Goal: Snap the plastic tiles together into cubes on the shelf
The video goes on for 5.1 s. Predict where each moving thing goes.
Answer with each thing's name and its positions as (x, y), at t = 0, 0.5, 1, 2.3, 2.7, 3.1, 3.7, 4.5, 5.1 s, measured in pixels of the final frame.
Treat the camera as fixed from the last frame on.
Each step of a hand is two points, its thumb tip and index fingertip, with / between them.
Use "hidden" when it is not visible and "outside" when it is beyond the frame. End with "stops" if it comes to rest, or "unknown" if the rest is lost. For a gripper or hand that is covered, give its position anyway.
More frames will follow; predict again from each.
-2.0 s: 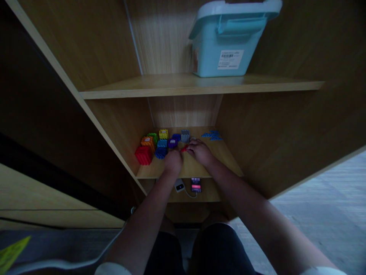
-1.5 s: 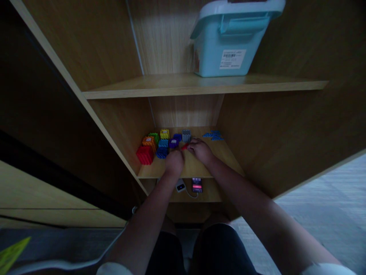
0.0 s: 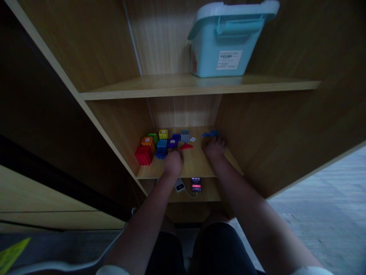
blue triangular tile: hidden hidden hidden (199, 135) (190, 147) (190, 150) (190, 152) stops
blue triangular tile: hidden hidden hidden hidden (216, 142) (216, 142) (213, 141) (205, 142) (201, 138)
left hand: (179, 153)/(179, 155) (179, 154)/(179, 156) (180, 154)/(180, 155) (182, 152)/(182, 154) (186, 153)/(184, 149) (185, 154)/(185, 152) stops
right hand: (208, 143)/(214, 138) (207, 142)/(213, 136) (205, 144)/(208, 142) (205, 138)/(202, 140) (195, 144)/(195, 150) (197, 141)/(198, 148) (213, 145)/(217, 140) (210, 144)/(212, 139) (206, 141)/(207, 136)

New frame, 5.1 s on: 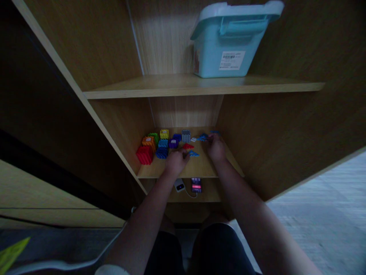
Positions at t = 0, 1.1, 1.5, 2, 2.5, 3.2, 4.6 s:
blue triangular tile: (202, 138) (191, 152) stops
right hand: (207, 141)/(208, 136) (195, 154)/(197, 152) (196, 154)/(197, 152) (195, 154)/(196, 153) (195, 155)/(196, 151) (194, 154)/(195, 151) (205, 143)/(207, 140)

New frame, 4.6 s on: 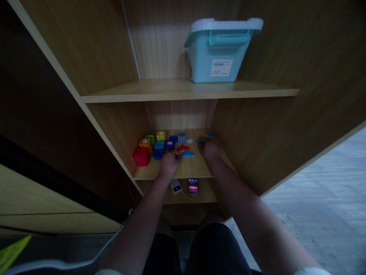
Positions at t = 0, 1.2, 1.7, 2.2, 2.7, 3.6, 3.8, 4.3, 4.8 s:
blue triangular tile: (200, 141) (202, 147) (190, 148) (187, 148) (187, 147) (188, 151) stops
right hand: (200, 144)/(203, 142) (205, 149)/(207, 142) (192, 151)/(192, 147) (191, 152)/(191, 149) (191, 152)/(192, 149) (191, 153)/(193, 149) stops

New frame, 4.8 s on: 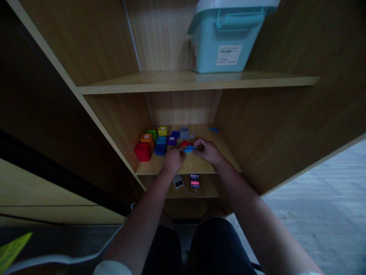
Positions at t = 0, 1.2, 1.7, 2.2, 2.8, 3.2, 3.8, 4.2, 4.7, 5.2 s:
blue triangular tile: (214, 130) (214, 130) (211, 129) (209, 137) (205, 139) (204, 140) (192, 146) stops
right hand: (193, 151)/(195, 147) (207, 138)/(209, 136) (205, 137)/(212, 133) (210, 138)/(208, 138) (210, 142)/(211, 138) (207, 141)/(209, 137) (195, 149)/(198, 143) (194, 150)/(196, 145) stops

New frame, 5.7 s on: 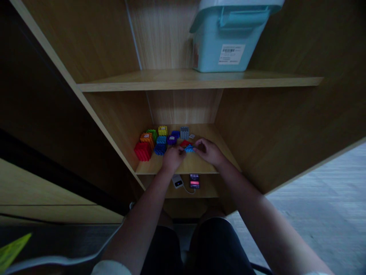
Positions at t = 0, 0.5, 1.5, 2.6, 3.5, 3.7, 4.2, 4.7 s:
blue triangular tile: (190, 148) (190, 148) (191, 148) (190, 148) (187, 140) stops
right hand: (194, 149)/(196, 146) (194, 152)/(194, 147) (193, 152)/(194, 148) (194, 152)/(194, 149) (190, 143)/(191, 141) stops

